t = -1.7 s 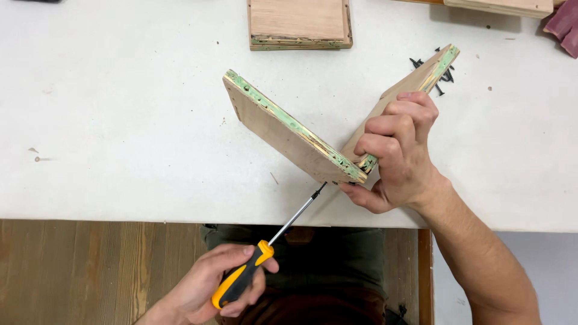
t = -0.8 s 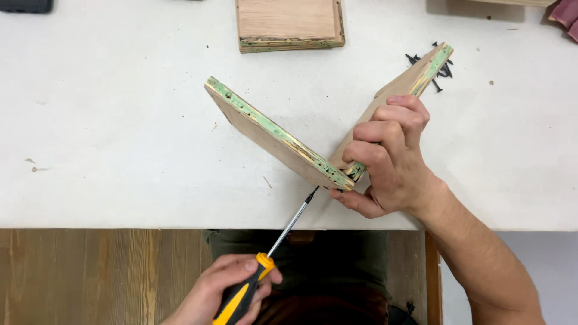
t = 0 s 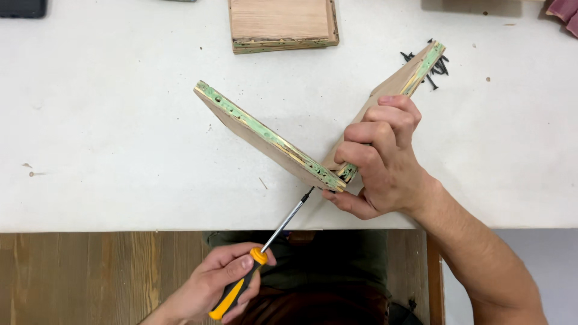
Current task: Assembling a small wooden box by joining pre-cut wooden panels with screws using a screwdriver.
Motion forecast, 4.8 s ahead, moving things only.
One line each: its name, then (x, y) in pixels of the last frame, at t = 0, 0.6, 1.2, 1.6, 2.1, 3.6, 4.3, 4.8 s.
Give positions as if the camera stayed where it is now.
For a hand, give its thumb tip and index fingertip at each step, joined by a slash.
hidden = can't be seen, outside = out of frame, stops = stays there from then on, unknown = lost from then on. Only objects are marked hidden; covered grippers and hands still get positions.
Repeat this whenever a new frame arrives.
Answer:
yellow and black screwdriver: (257, 258) (262, 265) (252, 257) (251, 244) (252, 241) (267, 278) (263, 266) (260, 265)
L-shaped pair of joined plywood panels: (312, 152) (310, 152) (313, 151) (318, 144) (317, 142) (304, 172) stops
black screw: (311, 190) (310, 190) (311, 189) (311, 183) (311, 182) (310, 203) stops
left hand: (255, 259)/(275, 266) (256, 263)/(265, 286) (234, 271)/(265, 278) (238, 259)/(242, 240) (242, 259)/(253, 233) (253, 287)/(269, 292) (268, 281)/(264, 270) (262, 283)/(261, 265)
right hand: (329, 191)/(342, 155) (327, 191)/(342, 156) (328, 187)/(343, 155) (327, 184)/(346, 151) (329, 181)/(345, 149) (326, 209)/(339, 178) stops

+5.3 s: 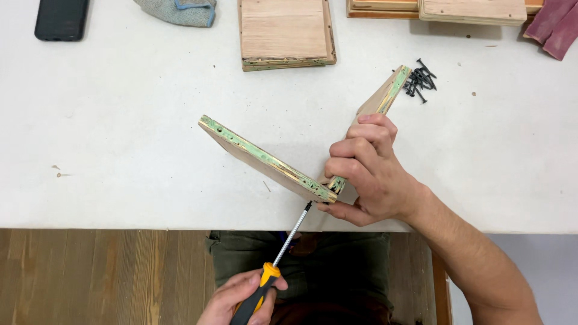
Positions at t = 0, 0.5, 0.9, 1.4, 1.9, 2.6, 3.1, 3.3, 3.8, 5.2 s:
yellow and black screwdriver: (270, 272) (271, 269) (267, 265) (266, 268) (269, 264) (273, 262) (267, 255) (270, 264) (269, 257) (173, 128)
L-shaped pair of joined plywood panels: (303, 168) (302, 167) (303, 169) (302, 169) (304, 165) (302, 159) (302, 161) (300, 162) (302, 159) (300, 143)
left hand: (260, 274)/(287, 286) (258, 278)/(281, 281) (263, 279)/(270, 270) (253, 277)/(280, 277) (267, 278)/(265, 255) (272, 274)/(281, 259) (271, 265)/(266, 245) (267, 262)/(291, 260) (272, 268)/(275, 240) (157, 151)/(137, 132)
right hand: (320, 204)/(331, 174) (320, 205)/(331, 173) (321, 205)/(333, 174) (321, 205)/(332, 173) (320, 202)/(332, 170) (319, 198)/(328, 165) (318, 198)/(328, 166) (319, 199)/(330, 167) (316, 200)/(328, 167) (417, 100)/(417, 95)

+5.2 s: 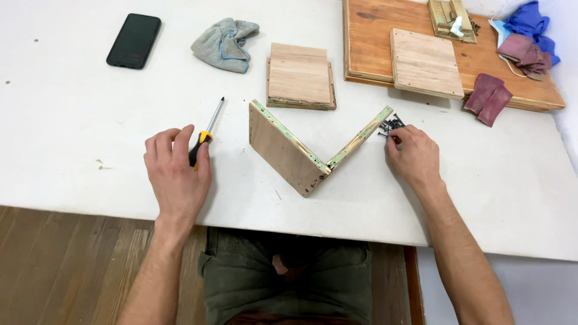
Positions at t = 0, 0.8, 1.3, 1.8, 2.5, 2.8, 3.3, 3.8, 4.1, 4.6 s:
L-shaped pair of joined plywood panels: (312, 158) (312, 158) (312, 158) (307, 147) (307, 150) (304, 153) (300, 154) (297, 155) (297, 154) (294, 160)
black screw: hidden (293, 251) (274, 214) (277, 201) (295, 193) (299, 191) stops
left hand: (201, 146)/(192, 129) (289, 254)/(290, 251) (276, 220)/(271, 220) (275, 204)/(273, 206) (289, 193)/(290, 197) (296, 191)/(295, 195) (295, 192)/(296, 192) (300, 191)/(301, 190) stops
right hand: (392, 139)/(392, 136) (299, 250)/(300, 249) (337, 199)/(353, 179) (308, 163)/(335, 164) (332, 175)/(343, 164) (329, 171)/(342, 164) (325, 179)/(339, 165) (325, 177)/(337, 165) (326, 177)/(338, 165) (326, 176)/(342, 167)

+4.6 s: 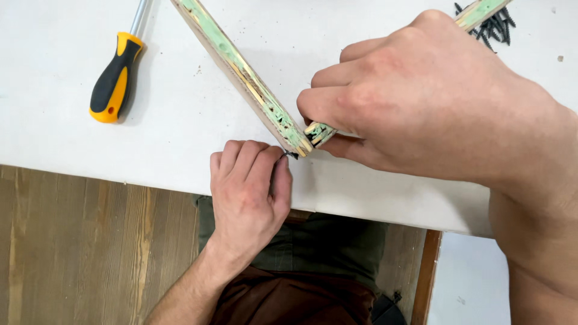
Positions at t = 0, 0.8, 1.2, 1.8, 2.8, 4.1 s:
L-shaped pair of joined plywood panels: (275, 95) (272, 105) (268, 110) (281, 102) (281, 100) (273, 95)
left hand: (282, 157)/(282, 155) (278, 152)/(276, 153) (266, 157)/(268, 155) (273, 153)/(274, 155) (274, 150)/(278, 166) (285, 157)/(282, 151)
right hand: (327, 133)/(360, 118) (329, 143)/(354, 127) (336, 142)/(357, 126) (335, 144)/(346, 124) (332, 130)/(361, 118) (328, 126)/(367, 118)

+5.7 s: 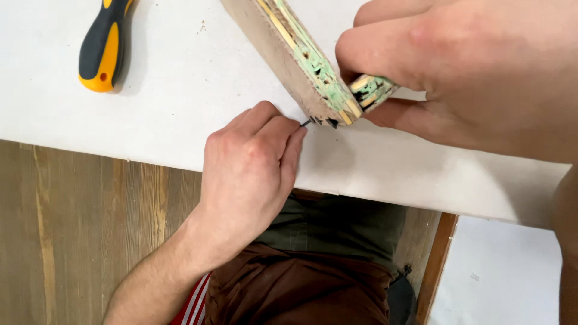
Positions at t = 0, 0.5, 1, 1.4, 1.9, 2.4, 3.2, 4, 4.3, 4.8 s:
yellow and black screwdriver: (110, 23) (110, 23) (110, 23) (110, 23) (110, 23) (163, 161) (249, 226) (253, 223) (253, 225) (258, 222)
L-shaped pair of joined plywood panels: hidden hidden (319, 76) (317, 67) (321, 49) (333, 78) (334, 90) (335, 88) (336, 86) (336, 83)
black screw: (305, 123) (295, 124) (289, 136) (283, 138) (270, 162) (270, 162) (299, 163) (307, 160) (305, 159) (311, 155)
left hand: (301, 130)/(292, 141) (297, 129)/(294, 136) (300, 136)/(294, 135) (301, 132)/(293, 142) (290, 134)/(273, 116) (152, 212)/(149, 184) (223, 259)/(235, 229) (227, 251)/(245, 224) (228, 256)/(242, 227) (227, 246)/(247, 224)

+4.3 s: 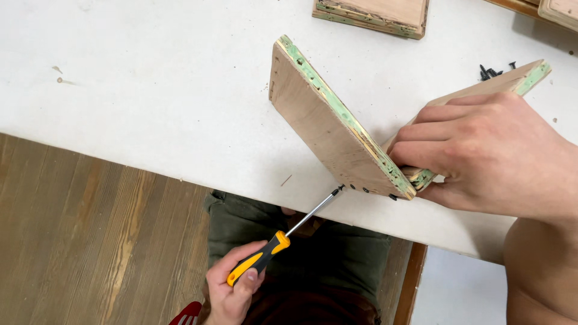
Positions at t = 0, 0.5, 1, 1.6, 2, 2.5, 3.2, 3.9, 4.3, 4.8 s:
yellow and black screwdriver: (276, 243) (278, 242) (279, 245) (288, 249) (280, 241) (287, 246) (213, 209) (173, 73) (173, 73) (179, 70)
L-shaped pair of joined plywood panels: (374, 139) (374, 138) (369, 139) (370, 136) (366, 140) (363, 147) (361, 122) (356, 75) (358, 77) (356, 65)
left hand: (255, 269)/(263, 246) (250, 261)/(265, 244) (270, 262)/(272, 247) (284, 273)/(280, 264) (278, 260)/(276, 237) (283, 260)/(284, 242) (212, 231)/(209, 198) (291, 26)/outside outside (182, 108)/(161, 84)
right hand: (412, 167)/(407, 165) (411, 164)/(405, 162) (405, 171)/(408, 165) (401, 174)/(412, 165) (401, 174)/(411, 165) (402, 182)/(411, 169) (387, 171)/(411, 152) (439, 114)/(434, 87) (430, 111)/(425, 80) (367, 140)/(391, 95)

